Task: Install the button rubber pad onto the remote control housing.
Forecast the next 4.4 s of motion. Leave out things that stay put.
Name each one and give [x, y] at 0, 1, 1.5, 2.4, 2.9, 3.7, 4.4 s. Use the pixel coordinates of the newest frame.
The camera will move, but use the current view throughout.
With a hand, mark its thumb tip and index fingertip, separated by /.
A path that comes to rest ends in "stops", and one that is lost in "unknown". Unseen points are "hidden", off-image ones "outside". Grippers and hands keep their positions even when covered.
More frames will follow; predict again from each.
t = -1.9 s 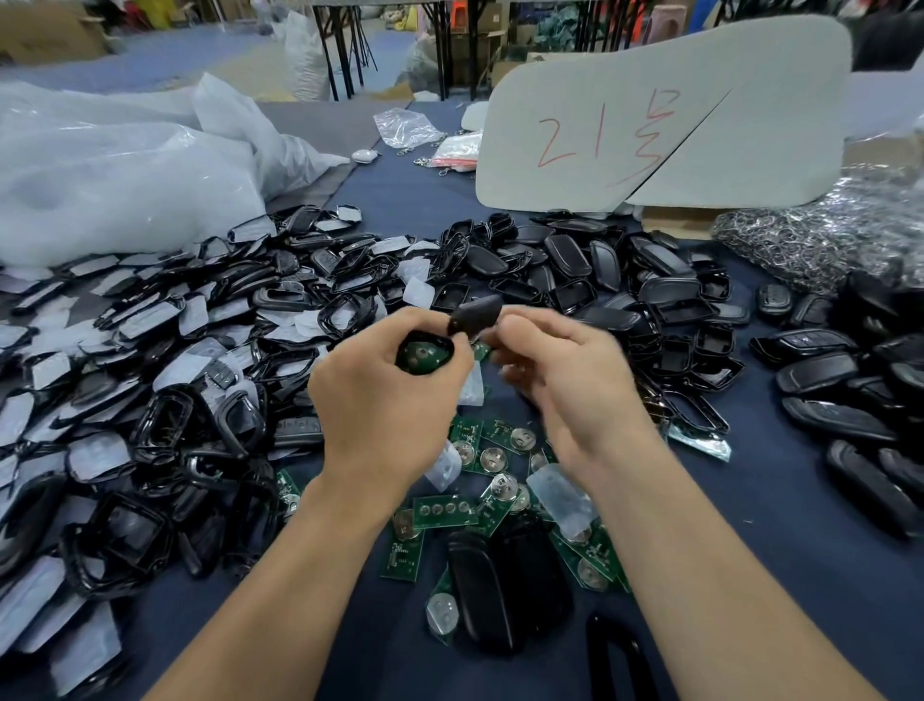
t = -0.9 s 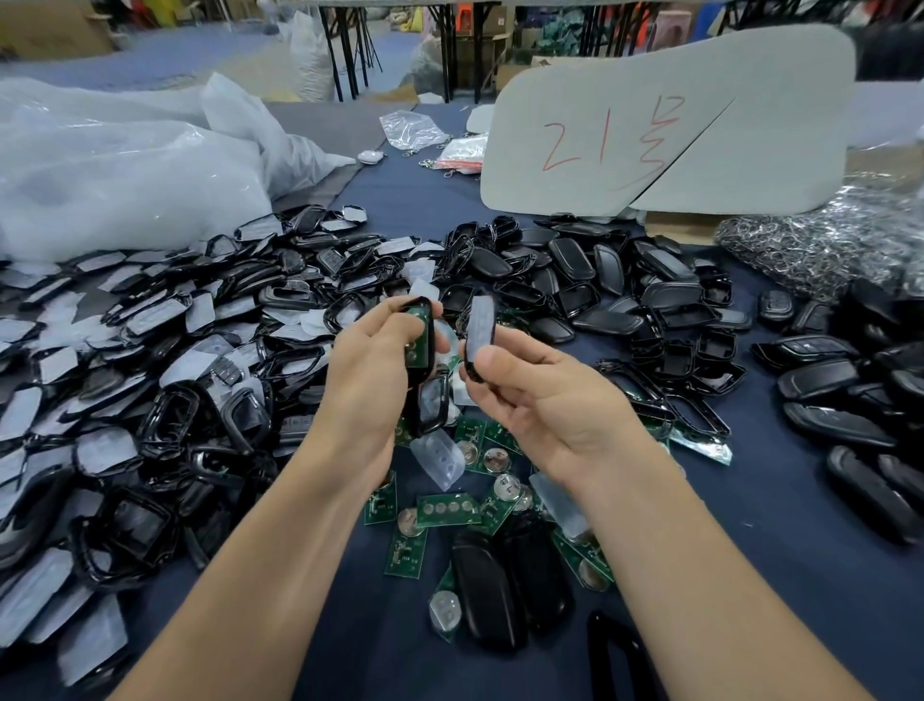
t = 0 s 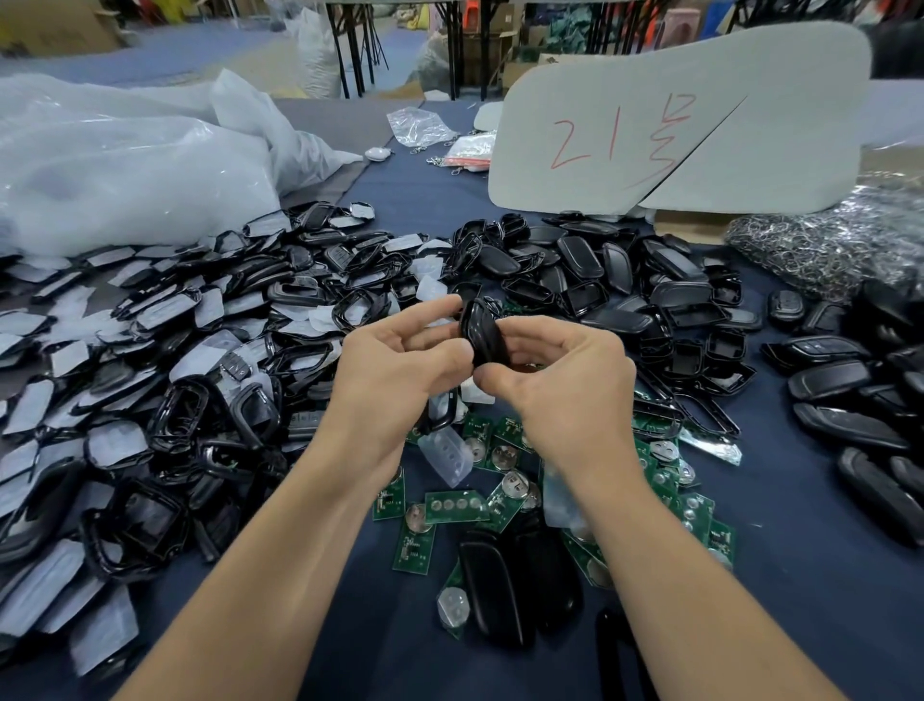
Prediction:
black remote housing with green circuit board: [474, 335] [471, 347] [484, 353] [473, 347] [479, 341] [455, 344] [433, 324]
black remote cover with rubber button pad: [487, 335] [479, 347] [484, 350] [476, 344] [482, 337] [462, 341] [504, 338]
left hand: [466, 350]/[458, 300] [475, 354]/[480, 318] [454, 326]/[470, 324] [469, 348]/[481, 323] [466, 327]/[474, 300] [468, 362]/[464, 313] [423, 310]/[438, 290]
right hand: [472, 375]/[487, 327] [465, 390]/[479, 338] [486, 373]/[483, 318] [483, 358]/[479, 334] [485, 347]/[485, 319] [475, 380]/[472, 338] [503, 349]/[481, 340]

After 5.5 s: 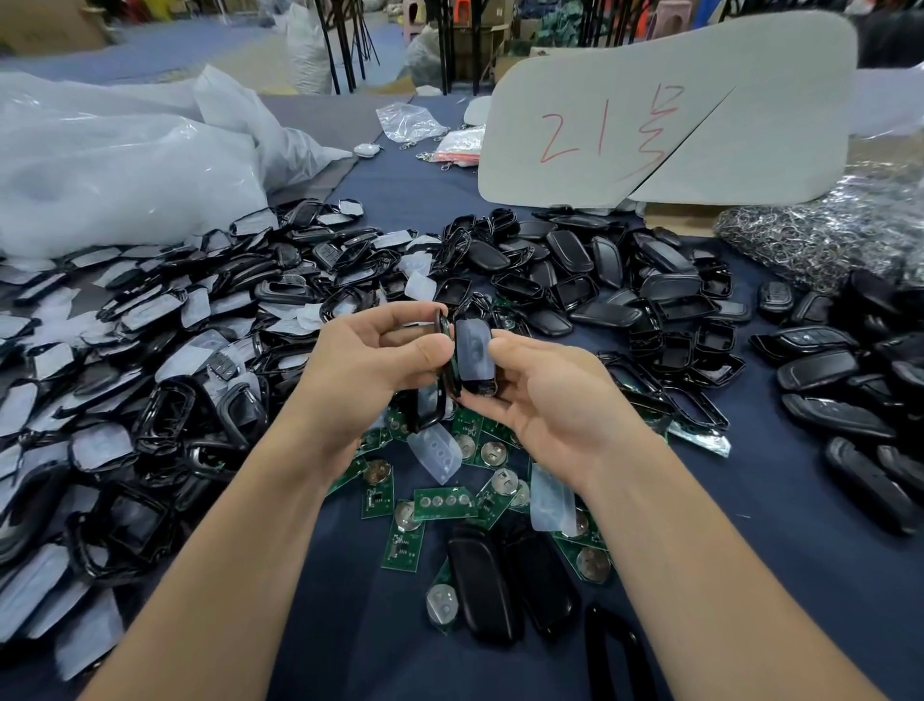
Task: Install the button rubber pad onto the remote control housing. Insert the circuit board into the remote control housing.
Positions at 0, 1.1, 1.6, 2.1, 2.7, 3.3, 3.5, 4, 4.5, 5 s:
black remote housing with green circuit board: [446, 351] [459, 345] [456, 341] [464, 344] [471, 355] [470, 362] [462, 375] [454, 336] [473, 362] hidden
black remote cover with rubber button pad: [475, 353] [467, 345] [463, 339] [471, 344] [475, 355] [472, 359] [463, 374] [455, 336] [475, 362] hidden
left hand: [444, 344]/[443, 314] [461, 369]/[459, 315] [460, 359]/[456, 319] [472, 362]/[472, 322] [475, 366]/[474, 329] [451, 332]/[470, 329] [446, 342]/[466, 336] [441, 317]/[480, 326] [458, 325]/[491, 341] [464, 330]/[481, 313]
right hand: [486, 352]/[463, 345] [456, 384]/[462, 327] [452, 389]/[456, 332] [463, 381]/[465, 333] [475, 387]/[466, 333] [478, 359]/[468, 344] [469, 368]/[459, 365] [460, 346]/[452, 340] [479, 396]/[475, 398] [570, 331]/[557, 292]

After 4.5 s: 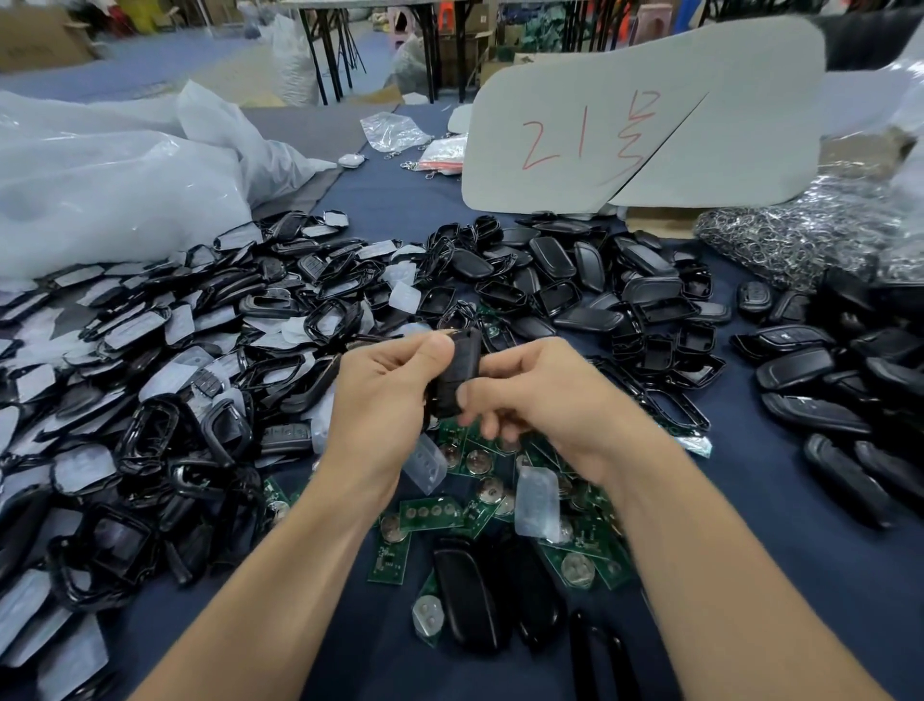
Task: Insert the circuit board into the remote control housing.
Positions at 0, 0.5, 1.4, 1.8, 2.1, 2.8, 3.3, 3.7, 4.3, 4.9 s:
black remote housing shell: hidden hidden [567, 311] [545, 316] [449, 335] [416, 333] [452, 347] [463, 350] [464, 373] [465, 361]
green circuit board: hidden hidden hidden hidden hidden hidden [546, 304] [536, 318] [519, 344] [506, 344]
left hand: [440, 335]/[473, 350] [446, 340]/[462, 323] [452, 352]/[478, 352] [451, 333]/[456, 317] [441, 321]/[467, 315] [430, 368]/[427, 312] [456, 384]/[454, 326] [444, 360]/[471, 321] [452, 362]/[463, 344] [469, 407]/[467, 334]
right hand: [463, 405]/[459, 407] [553, 336]/[540, 298] [583, 307]/[578, 304] [528, 326]/[519, 315] [485, 365]/[467, 355] [509, 435]/[475, 414] [523, 312]/[531, 338] [538, 278]/[515, 310] [509, 340]/[510, 322] [498, 337]/[505, 318]

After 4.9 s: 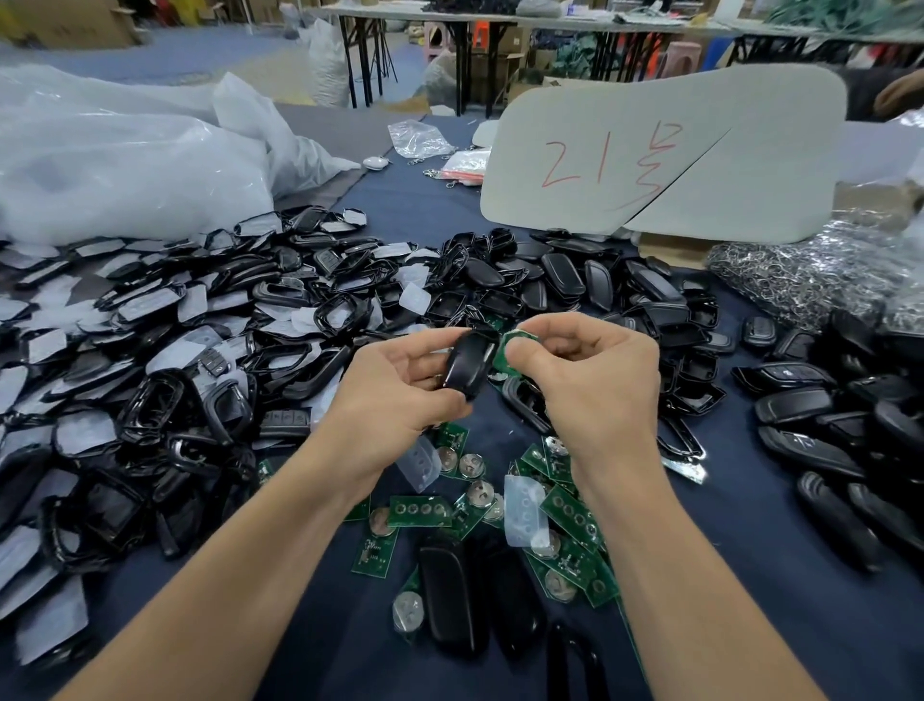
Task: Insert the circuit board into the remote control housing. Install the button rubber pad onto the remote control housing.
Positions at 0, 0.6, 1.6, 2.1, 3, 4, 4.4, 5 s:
black remote housing shell: [469, 364] [474, 359] [465, 366] [467, 367] [462, 360] [456, 378] [371, 334] [314, 327]
green circuit board: [511, 351] [484, 370] [476, 364] [477, 367] [475, 361] [459, 376] [369, 327] [309, 320]
left hand: [468, 410]/[474, 338] [468, 404]/[495, 373] [468, 384]/[479, 396] [474, 381]/[486, 387] [478, 372]/[497, 356] [467, 393]/[494, 346] [385, 341]/[370, 310] [320, 328]/[302, 293]
right hand: [504, 343]/[513, 325] [497, 356]/[492, 351] [488, 347]/[489, 338] [491, 347]/[494, 340] [497, 341]/[497, 337] [473, 371]/[470, 363] [477, 369]/[468, 358] [399, 231]/[389, 236]

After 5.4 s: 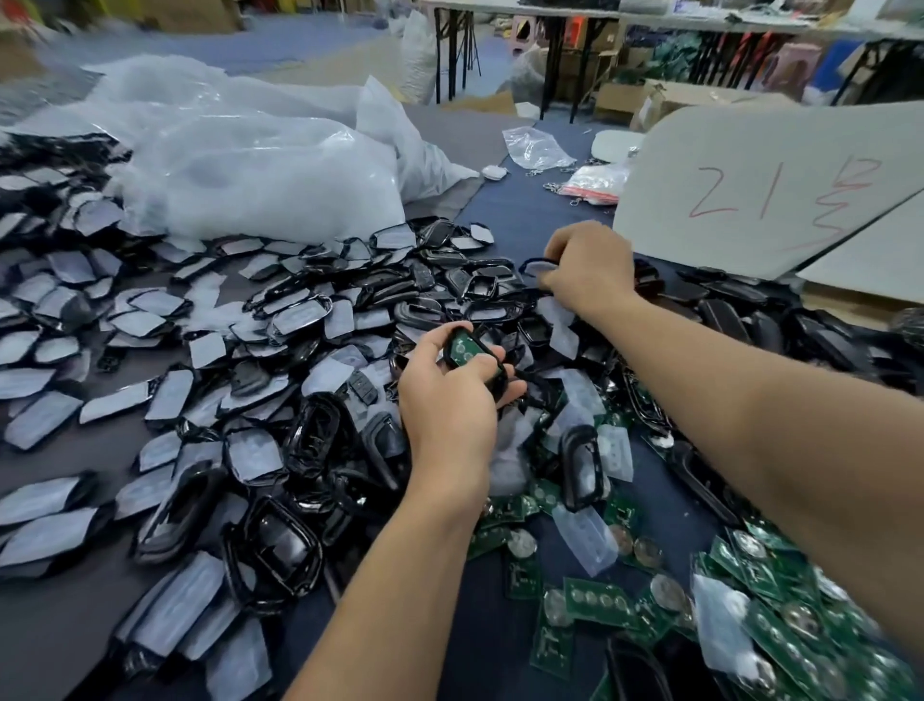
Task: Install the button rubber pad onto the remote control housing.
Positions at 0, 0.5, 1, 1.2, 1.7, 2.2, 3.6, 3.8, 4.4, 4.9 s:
black remote housing shell: [474, 363] [583, 409] [651, 462] [623, 437] [635, 449] [611, 443] [620, 446] [628, 460] [630, 469] [588, 450]
green circuit board: [469, 356] [582, 396] [650, 453] [622, 433] [635, 449] [615, 426] [620, 446] [626, 462] [628, 468] [590, 449]
black remote cover with rubber button pad: [540, 270] [721, 494] [721, 498] [689, 480] [703, 480] [691, 474] [709, 451] [708, 435] [697, 472] [701, 461]
left hand: [477, 362]/[470, 327] [595, 424]/[618, 389] [703, 463]/[710, 468] [658, 440]/[682, 457] [699, 454]/[689, 438] [660, 439]/[662, 439] [671, 469]/[673, 469] [663, 455]/[692, 467] [658, 475]/[700, 457] [594, 404]/[655, 423]
right hand: [537, 273]/[544, 265] [669, 492]/[714, 505] [677, 504]/[714, 507] [691, 479]/[682, 475] [701, 480]/[708, 469] [725, 477]/[702, 477] [709, 478]/[723, 485] [742, 440]/[698, 460] [708, 494]/[662, 460] [714, 486]/[667, 449]

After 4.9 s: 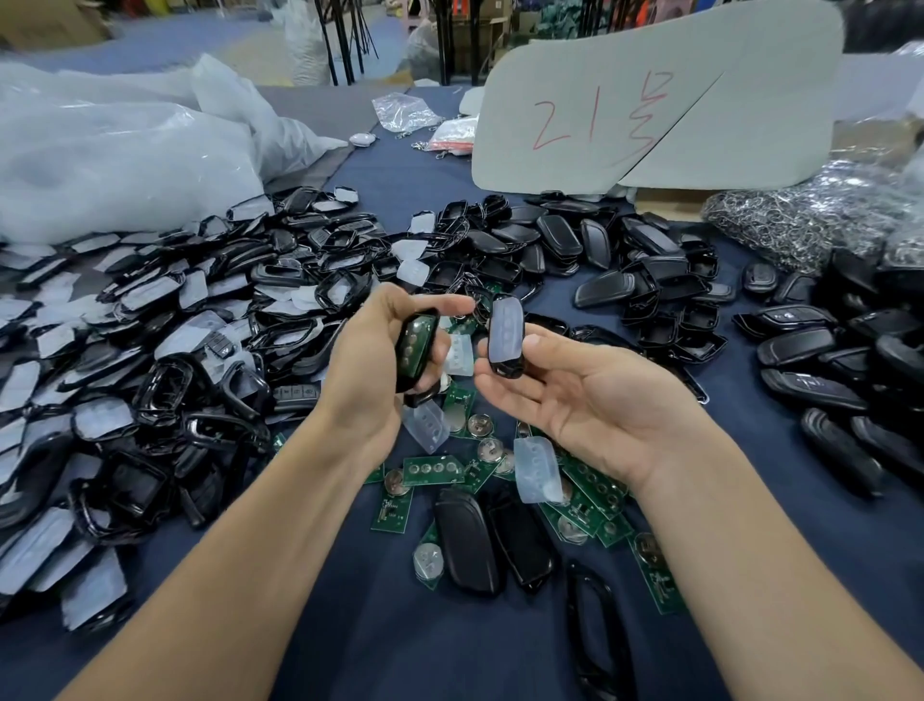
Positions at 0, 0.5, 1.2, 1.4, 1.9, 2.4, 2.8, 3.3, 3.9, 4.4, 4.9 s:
black remote housing shell: [416, 348] [458, 353] [475, 357] [470, 344] [476, 333] [477, 340] [502, 361] [508, 357] [490, 358] [481, 336] [860, 132]
green circuit board: [417, 347] [459, 355] hidden hidden hidden hidden hidden hidden hidden hidden hidden
black remote cover with rubber button pad: [505, 335] [484, 347] [484, 357] [477, 344] [483, 333] [483, 340] [504, 358] [508, 354] [492, 356] [484, 336] [860, 132]
left hand: [411, 306]/[470, 314] [449, 334]/[464, 299] [486, 345]/[479, 316] [495, 353]/[481, 318] [506, 340]/[483, 303] [510, 348]/[484, 308] [479, 329]/[488, 324] [485, 329]/[500, 321] [485, 344]/[498, 326] [471, 297]/[506, 310] [472, 300]/[481, 294]
right hand: [511, 351]/[484, 334] [491, 365]/[479, 338] [491, 373]/[478, 335] [490, 384]/[478, 342] [491, 385]/[491, 332] [491, 393]/[491, 341] [502, 377]/[475, 327] [512, 345]/[508, 330] [500, 356]/[489, 334] [491, 347]/[483, 330] [762, 221]/[702, 211]

